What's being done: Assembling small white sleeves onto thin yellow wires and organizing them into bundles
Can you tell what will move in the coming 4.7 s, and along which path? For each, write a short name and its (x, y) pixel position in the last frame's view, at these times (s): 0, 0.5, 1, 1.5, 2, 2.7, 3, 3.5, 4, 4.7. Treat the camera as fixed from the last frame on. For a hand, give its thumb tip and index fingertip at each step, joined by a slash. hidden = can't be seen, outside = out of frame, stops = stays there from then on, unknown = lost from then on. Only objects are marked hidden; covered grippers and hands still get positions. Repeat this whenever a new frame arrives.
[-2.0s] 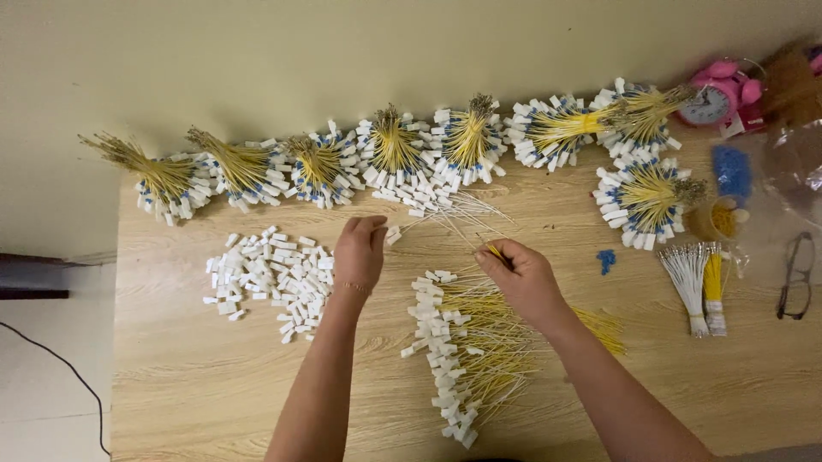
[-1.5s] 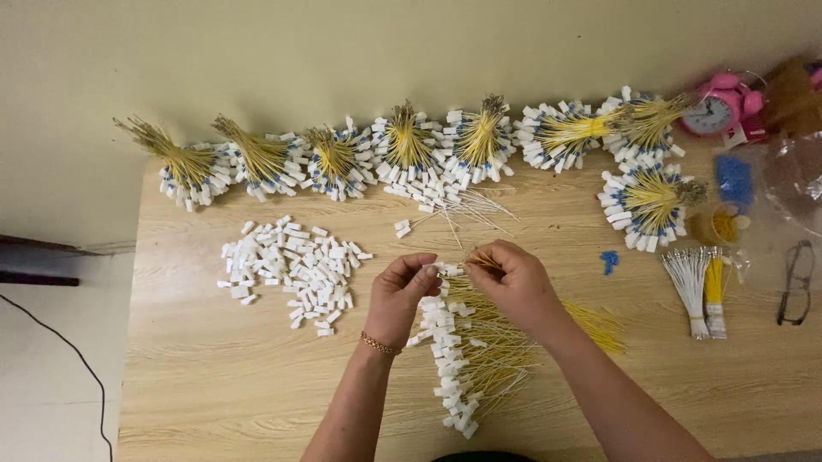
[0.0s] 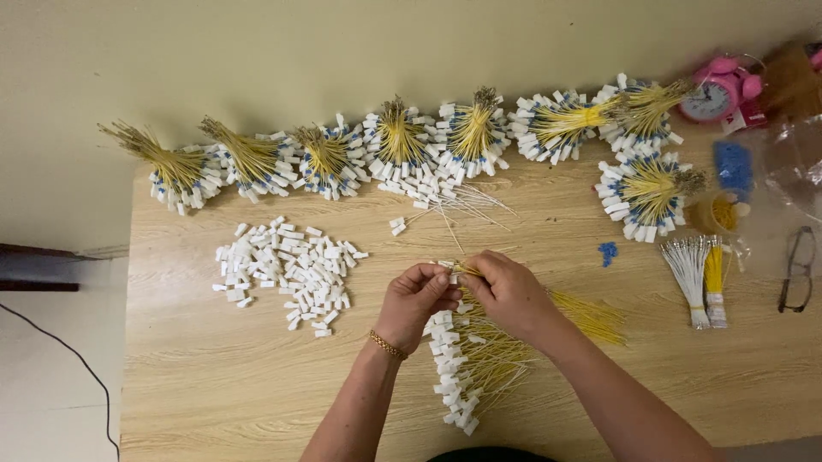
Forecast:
small bunch of yellow wires: (470, 271) (493, 258) (507, 246) (500, 236) (472, 258) (474, 271) stops
white sleeve with wire: (452, 275) (433, 267) (428, 245) stops
white sleeve with wire: hidden hidden hidden (430, 195) (445, 257) (442, 271) (442, 271) (440, 272) (446, 277) (452, 281)
left hand: (446, 275)/(448, 273) (441, 273)/(441, 266) (425, 196)/(424, 188) (432, 206)/(428, 195) (444, 259)/(446, 254) (439, 275)/(436, 263) (433, 274)/(435, 259) (431, 272)/(436, 256) (438, 277)/(443, 265) (448, 278)/(451, 269)
right hand: (465, 278)/(463, 276) (489, 256)/(484, 262) (495, 243)/(495, 247) (492, 240)/(490, 240) (460, 263)/(458, 262) (459, 277)/(461, 275) (462, 279)/(464, 276) (465, 279)/(468, 276) (462, 282)/(465, 280) (466, 284)/(467, 283)

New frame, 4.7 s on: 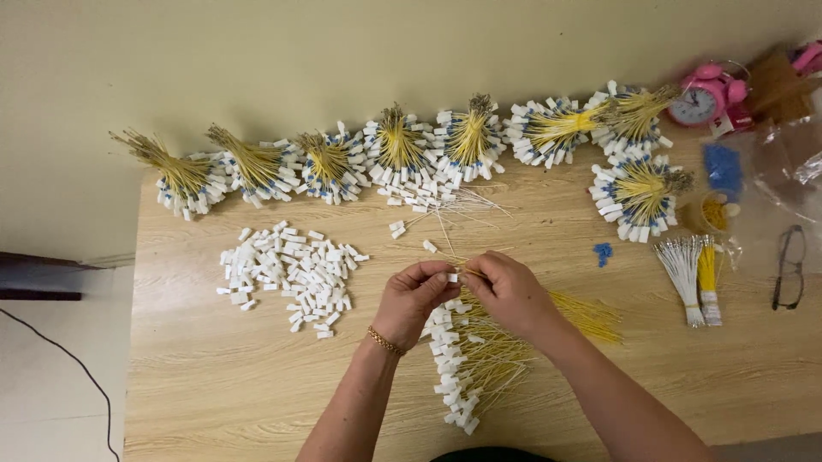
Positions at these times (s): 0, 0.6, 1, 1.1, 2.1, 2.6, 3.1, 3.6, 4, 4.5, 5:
small bunch of yellow wires: (471, 271) (499, 244) (503, 239) (502, 237) (466, 260) (466, 272) (472, 275) (470, 270) (468, 270) (468, 271) (491, 251)
white sleeve with wire: (452, 277) (429, 258) hidden hidden hidden hidden hidden hidden hidden hidden hidden
white sleeve with wire: hidden hidden hidden (411, 198) (444, 261) (442, 274) (444, 281) (445, 277) (451, 278) (451, 284) hidden
left hand: (448, 275)/(450, 266) (430, 260)/(433, 253) (410, 209)/(414, 201) (412, 208)/(413, 202) (438, 264)/(440, 259) (440, 274)/(442, 271) (437, 276)/(442, 271) (439, 271)/(443, 267) (445, 276)/(449, 272) (445, 283)/(449, 282) (432, 228)/(428, 229)
right hand: (466, 279)/(467, 279) (496, 239)/(492, 246) (494, 240)/(493, 238) (495, 241)/(493, 240) (455, 266)/(454, 261) (456, 276)/(455, 271) (462, 280)/(463, 279) (463, 272)/(464, 278) (463, 272)/(464, 276) (464, 280)/(467, 285) (487, 252)/(480, 246)

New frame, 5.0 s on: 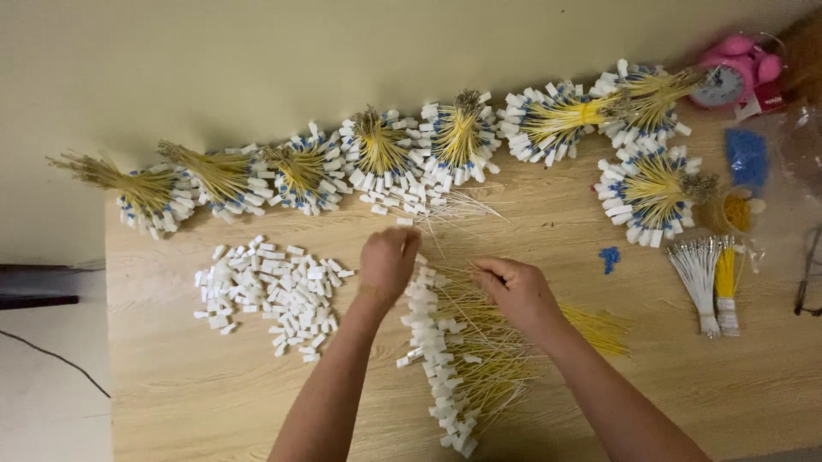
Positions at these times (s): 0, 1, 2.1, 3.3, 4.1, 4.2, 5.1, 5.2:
white sleeve with wire: hidden (411, 230) (416, 321) (427, 329) (432, 332) (434, 332) (397, 312) (401, 318)
left hand: (421, 240)/(418, 240) (405, 236)/(408, 223) (405, 324)/(402, 307) (421, 327)/(417, 313) (423, 330)/(418, 315) (425, 331)/(420, 317) (388, 317)/(382, 308) (393, 323)/(389, 313)
right hand: (481, 272)/(473, 263) (466, 277)/(466, 272) (444, 335)/(446, 335) (449, 333)/(451, 331) (450, 335)/(457, 333) (450, 333)/(457, 333) (449, 339)/(474, 350) (460, 330)/(474, 347)

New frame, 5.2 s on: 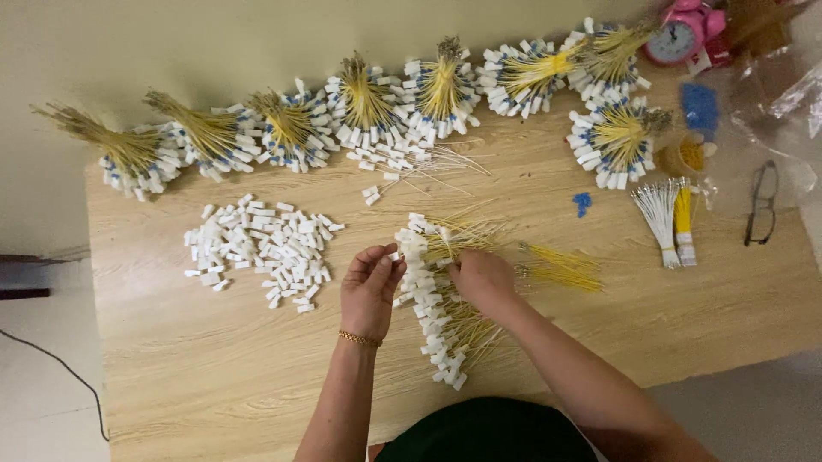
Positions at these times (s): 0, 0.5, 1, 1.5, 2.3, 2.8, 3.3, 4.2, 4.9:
thick bunch of yellow wires: hidden hidden (563, 263) (546, 258) (586, 238) (523, 235) (486, 204) (480, 256) (486, 276)
white sleeve with wire: (394, 257) (429, 265) (441, 276) hidden hidden hidden hidden hidden hidden
white sleeve with wire: hidden hidden hidden hidden hidden hidden (394, 180) (445, 256) (459, 280)
left hand: (387, 261)/(382, 252) (424, 267)/(421, 260) (425, 275)/(432, 279) (427, 310)/(436, 311) (440, 287)/(437, 275) (394, 189)/(390, 175) (395, 187)/(393, 175) (441, 259)/(444, 257) (456, 281)/(458, 279)
right hand: (450, 266)/(463, 282) (470, 289)/(474, 281) (554, 277)/(560, 269) (543, 258)/(550, 254) (580, 250)/(577, 244) (510, 248)/(510, 249) (469, 221)/(471, 220) (464, 267)/(465, 261) (475, 285)/(477, 288)

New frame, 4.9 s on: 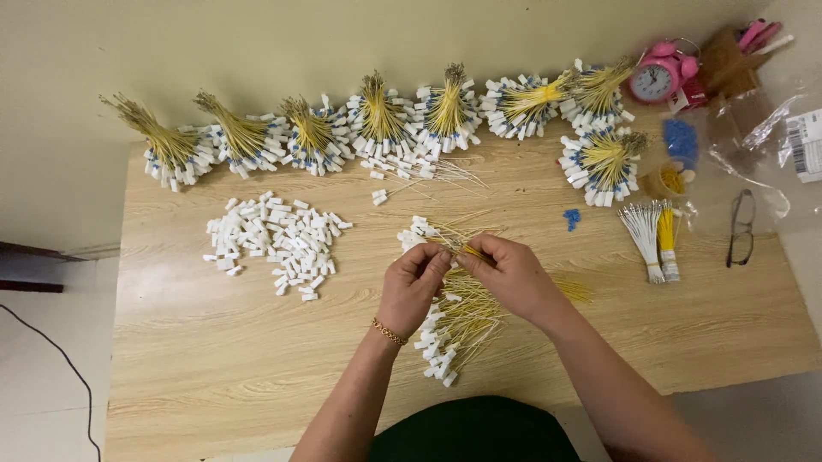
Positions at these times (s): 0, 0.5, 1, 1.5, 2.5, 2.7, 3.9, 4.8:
thick bunch of yellow wires: (471, 250) (473, 248) (476, 252) (473, 258) (460, 256) (454, 252) (483, 198) (465, 222)
left hand: (445, 256)/(448, 257) (445, 258)/(450, 259) (430, 250)/(437, 248) (431, 248)/(441, 260) (435, 253)/(441, 267) (434, 254)/(440, 263) (406, 182)/(405, 176) (438, 228)/(441, 227)
right hand: (462, 256)/(463, 261) (459, 258)/(465, 261) (460, 261)/(466, 255) (463, 262)/(465, 257) (455, 266)/(459, 262) (457, 256)/(459, 260) (481, 205)/(478, 209) (457, 234)/(458, 236)

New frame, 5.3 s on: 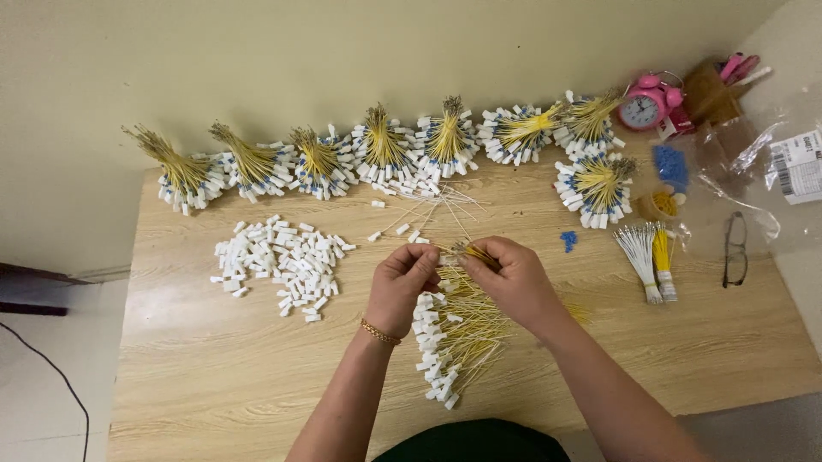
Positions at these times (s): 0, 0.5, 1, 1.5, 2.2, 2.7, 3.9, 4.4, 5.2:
thick bunch of yellow wires: (477, 254) (474, 261) (469, 265) (461, 272) (494, 218) (474, 221) (472, 256) (477, 258) (471, 265)
white sleeve with wire: (443, 259) (440, 264) (444, 271) (442, 279) hidden hidden hidden hidden hidden
white sleeve with wire: (402, 228) (402, 228) (402, 228) (402, 228) (402, 228) (400, 222) (446, 258) (440, 262) (439, 269)
left hand: (436, 253)/(437, 254) (429, 256)/(436, 256) (435, 265)/(441, 265) (435, 275)/(438, 274) (406, 240)/(403, 235) (404, 227)/(403, 217) (442, 258)/(446, 263) (428, 257)/(437, 258) (430, 257)/(437, 264)
right hand: (463, 263)/(464, 263) (463, 269)/(467, 269) (460, 269)/(461, 273) (452, 280)/(455, 274) (487, 227)/(483, 222) (474, 224)/(470, 229) (463, 267)/(463, 269) stops

